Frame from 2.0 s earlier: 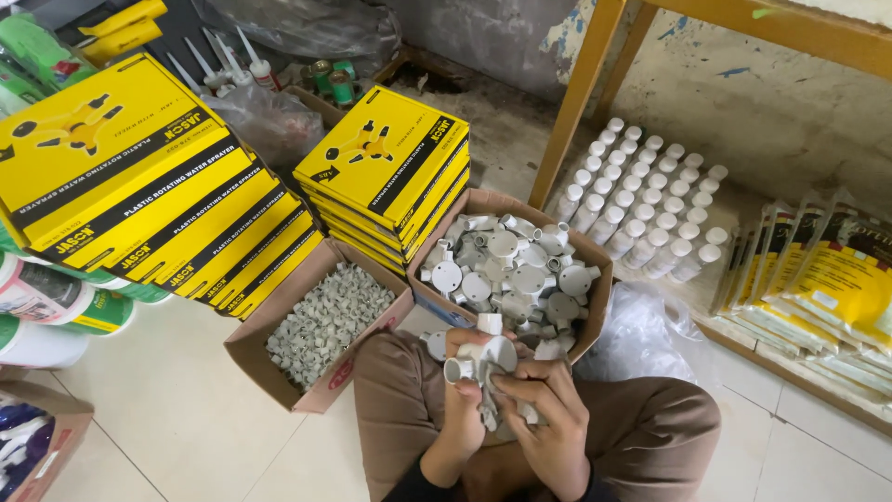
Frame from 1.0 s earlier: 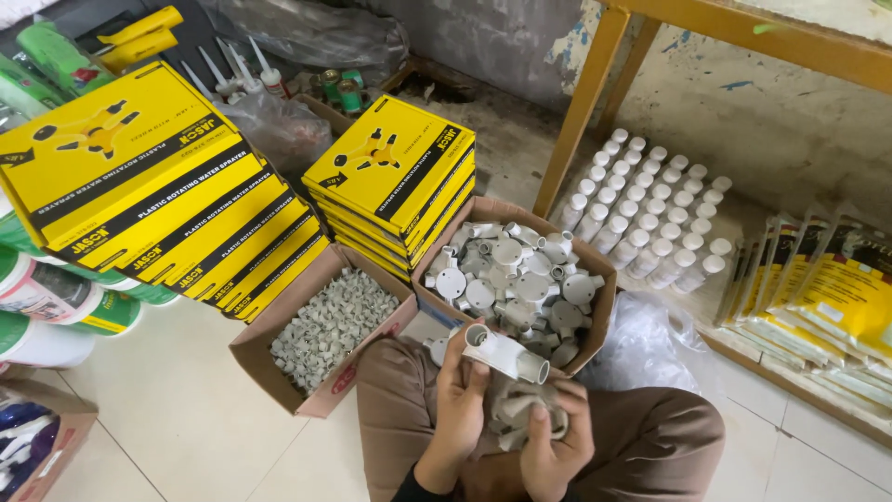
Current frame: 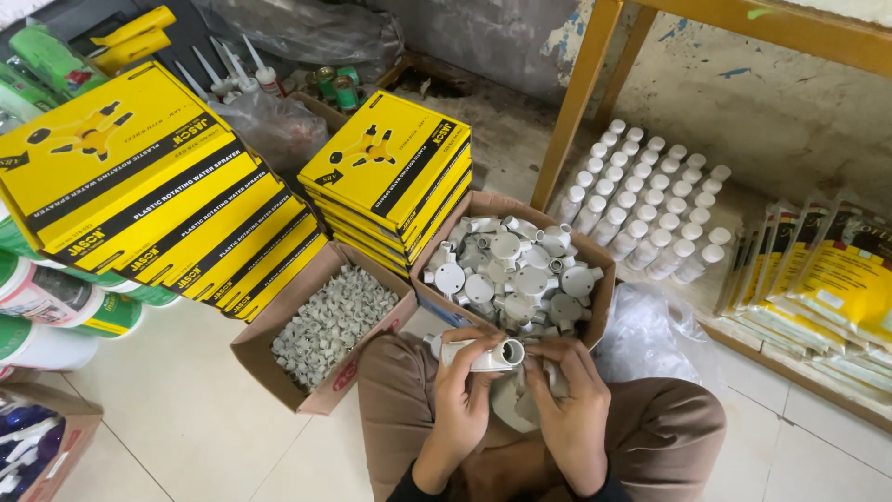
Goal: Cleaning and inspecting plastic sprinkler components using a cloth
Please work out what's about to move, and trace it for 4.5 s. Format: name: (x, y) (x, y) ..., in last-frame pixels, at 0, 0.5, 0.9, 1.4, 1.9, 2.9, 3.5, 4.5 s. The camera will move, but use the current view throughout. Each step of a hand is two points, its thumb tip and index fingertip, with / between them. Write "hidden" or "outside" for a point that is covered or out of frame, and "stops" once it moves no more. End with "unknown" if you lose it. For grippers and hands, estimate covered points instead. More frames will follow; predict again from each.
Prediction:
white round plastic three-way fitting: (482, 354) (465, 349) (470, 349) (475, 360) (481, 369) (514, 392) (477, 383) (461, 367)
grey-beige cleaning cloth: (527, 392) (521, 386) (548, 374) (521, 399) (554, 414) (547, 382) (504, 403) (500, 387)
left hand: (490, 358)/(499, 334) (472, 362)/(473, 337) (456, 355)/(408, 306) (469, 368)/(456, 332) (494, 386)/(457, 340) (529, 393)/(520, 392) (491, 399)/(467, 348) (415, 359)/(438, 345)
right hand: (530, 359)/(530, 352) (511, 358)/(514, 350) (585, 360)/(580, 347) (533, 369)/(525, 365) (571, 378)/(550, 357) (567, 343)/(557, 350) (511, 394)/(492, 362) (506, 396)/(501, 350)

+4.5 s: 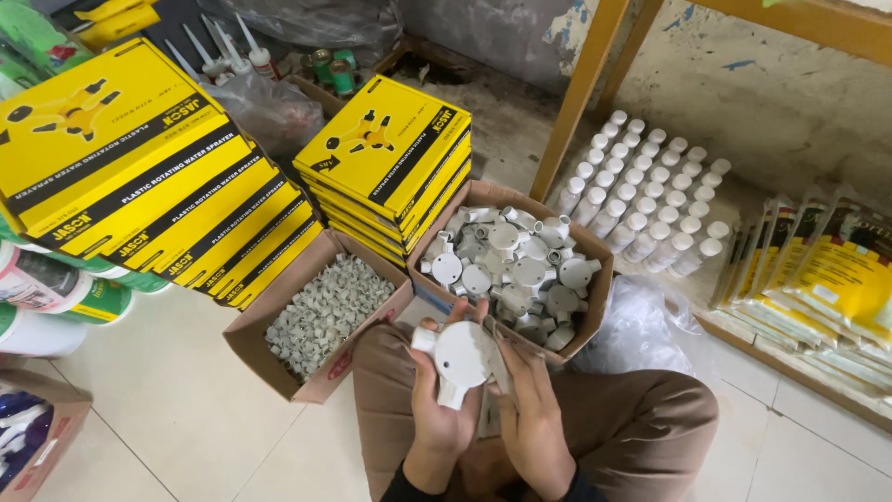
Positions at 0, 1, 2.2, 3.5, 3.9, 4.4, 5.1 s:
white round plastic three-way fitting: (461, 356) (482, 385) (501, 360) (457, 368) (450, 344) (444, 332) (440, 333)
grey-beige cleaning cloth: (499, 376) (504, 389) (529, 371) (483, 416) (477, 413) (480, 408) (548, 370)
left hand: (415, 347)/(438, 334) (446, 382)/(485, 335) (517, 369)/(502, 338) (453, 369)/(438, 357) (464, 369)/(434, 351) (472, 351)/(433, 331) (525, 324)/(524, 307)
right hand: (505, 386)/(501, 339) (508, 386)/(494, 352) (529, 356)/(529, 323) (473, 384)/(478, 374) (463, 356)/(463, 369) (467, 362)/(484, 359) (560, 334)/(566, 319)

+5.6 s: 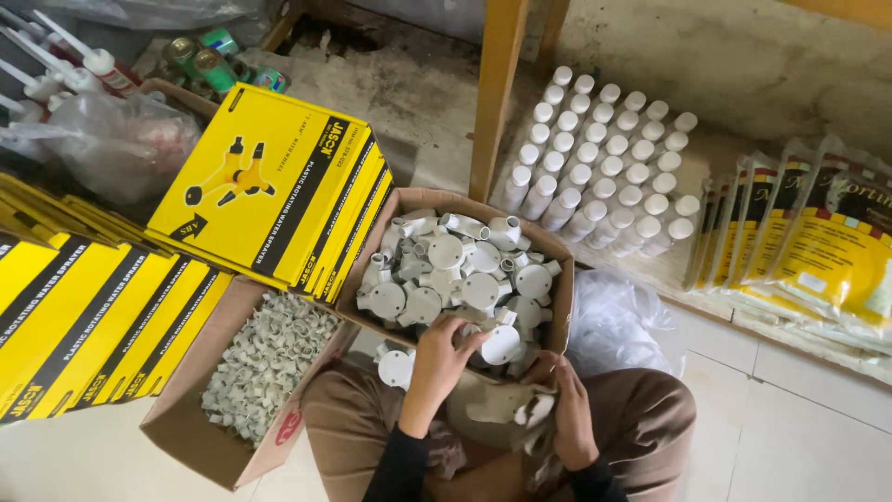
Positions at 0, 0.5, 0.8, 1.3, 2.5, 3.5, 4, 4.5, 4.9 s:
white round plastic three-way fitting: (496, 342) (478, 434) outside outside outside (418, 457) (413, 471) (426, 468) (433, 500)
grey-beige cleaning cloth: (516, 409) (516, 466) outside (453, 501) outside outside outside outside outside
left hand: (488, 335)/(475, 329) (429, 425)/(446, 409) outside/(394, 426) outside/(411, 452) outside/(398, 432) (343, 464)/(365, 377) (330, 491)/(367, 392) (356, 472)/(387, 388) outside/(413, 412)
right hand: (562, 361)/(536, 355) (540, 420)/(519, 415) (512, 457)/(504, 458) outside outside outside outside outside outside

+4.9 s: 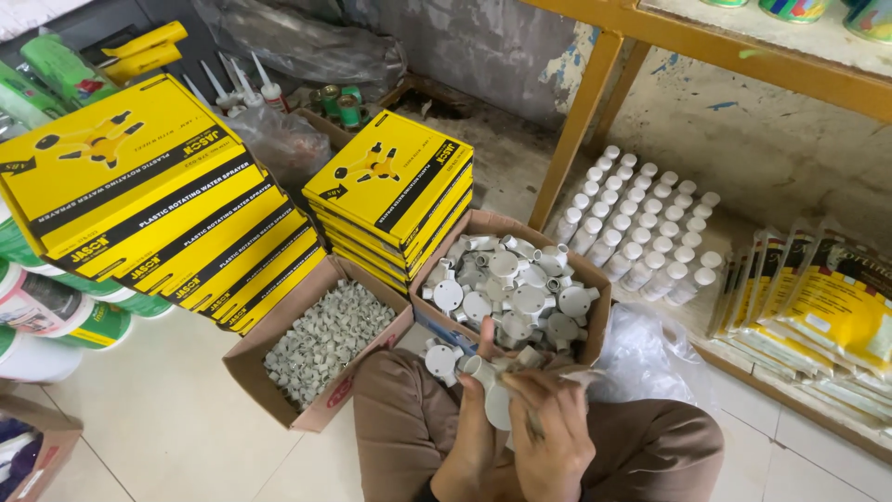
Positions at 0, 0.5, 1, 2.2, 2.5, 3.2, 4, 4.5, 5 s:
white round plastic three-way fitting: (502, 395) (502, 386) (493, 383) (487, 380) (490, 379) (496, 390) (507, 383) (492, 386) (516, 394)
grey-beige cleaning cloth: (551, 379) (554, 384) (560, 399) (521, 399) (555, 417) (524, 370) (522, 385) (555, 387) (533, 409)
left hand: (462, 386)/(491, 332) (456, 367)/(478, 317) (440, 367)/(471, 312) (436, 360)/(493, 328) (489, 366)/(485, 362) (504, 397)/(498, 363) (513, 402)/(507, 367) (504, 396)/(485, 367) (522, 398)/(526, 374)
right hand: (505, 388)/(509, 374) (522, 387)/(521, 376) (510, 407)/(509, 395) (497, 426)/(488, 412) (596, 390)/(595, 383) (496, 417)/(500, 370) (543, 407)/(520, 372) (585, 378)/(576, 358) (538, 387)/(550, 361)

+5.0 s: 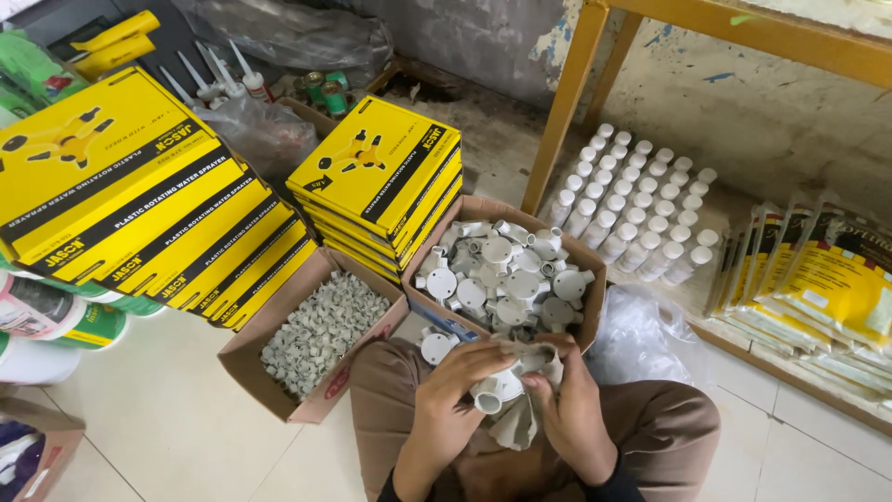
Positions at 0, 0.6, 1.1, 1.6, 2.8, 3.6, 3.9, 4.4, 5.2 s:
white round plastic three-way fitting: (505, 382) (504, 374) (504, 368) (513, 384) (500, 386) (499, 374) (491, 388) (479, 365) (481, 376)
grey-beige cleaning cloth: (527, 395) (532, 406) (543, 404) (559, 397) (537, 379) (542, 381) (523, 394) (512, 387) (522, 370)
left hand: (511, 386)/(515, 362) (517, 388)/(502, 353) (518, 391)/(530, 386) (495, 375)/(482, 320) (471, 353)/(506, 346) (468, 353)/(493, 351) (475, 354)/(487, 353) (458, 343)/(477, 335) (458, 356)/(472, 344)
right hand: (530, 373)/(543, 346) (532, 386)/(549, 370) (546, 369)/(548, 360) (557, 374)/(562, 371) (524, 393)/(516, 372) (499, 397)/(491, 376) (523, 371)/(513, 354) (492, 407)/(488, 386) (500, 392)/(497, 372)

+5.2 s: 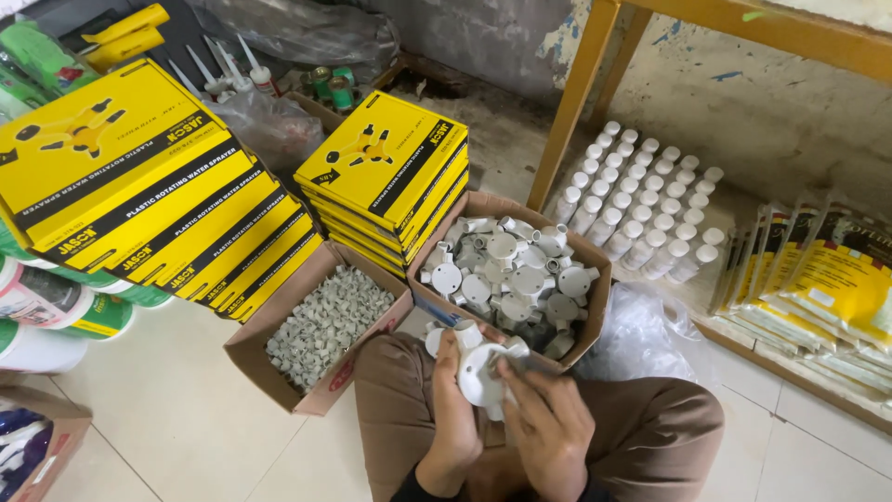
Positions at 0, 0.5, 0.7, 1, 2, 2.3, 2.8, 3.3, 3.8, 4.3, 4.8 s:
white round plastic three-way fitting: (485, 372) (498, 381) (485, 376) (486, 358) (496, 365) (511, 374) (505, 355) (506, 371) (516, 381) (505, 367) (516, 386)
grey-beige cleaning cloth: (527, 367) (543, 389) (524, 369) (492, 391) (547, 362) (540, 385) (525, 386) (535, 373) (550, 383) (522, 381) (543, 381)
left hand: (462, 353)/(477, 341) (478, 348)/(499, 346) (465, 343)/(484, 345) (467, 325)/(494, 322) (482, 335)/(501, 333) (495, 342)/(512, 342) (490, 333)/(515, 329) (485, 337)/(516, 339) (503, 348)/(519, 349) (484, 342)/(508, 343) (500, 352)/(512, 359)
right hand: (504, 388)/(502, 368) (499, 395)/(498, 373) (509, 387)/(501, 367) (487, 398)/(481, 377) (518, 370)/(509, 351) (543, 367)/(531, 345) (514, 389)/(508, 369) (524, 378)/(520, 359) (546, 376)/(534, 351) (513, 389)/(511, 371) (535, 378)/(532, 358)

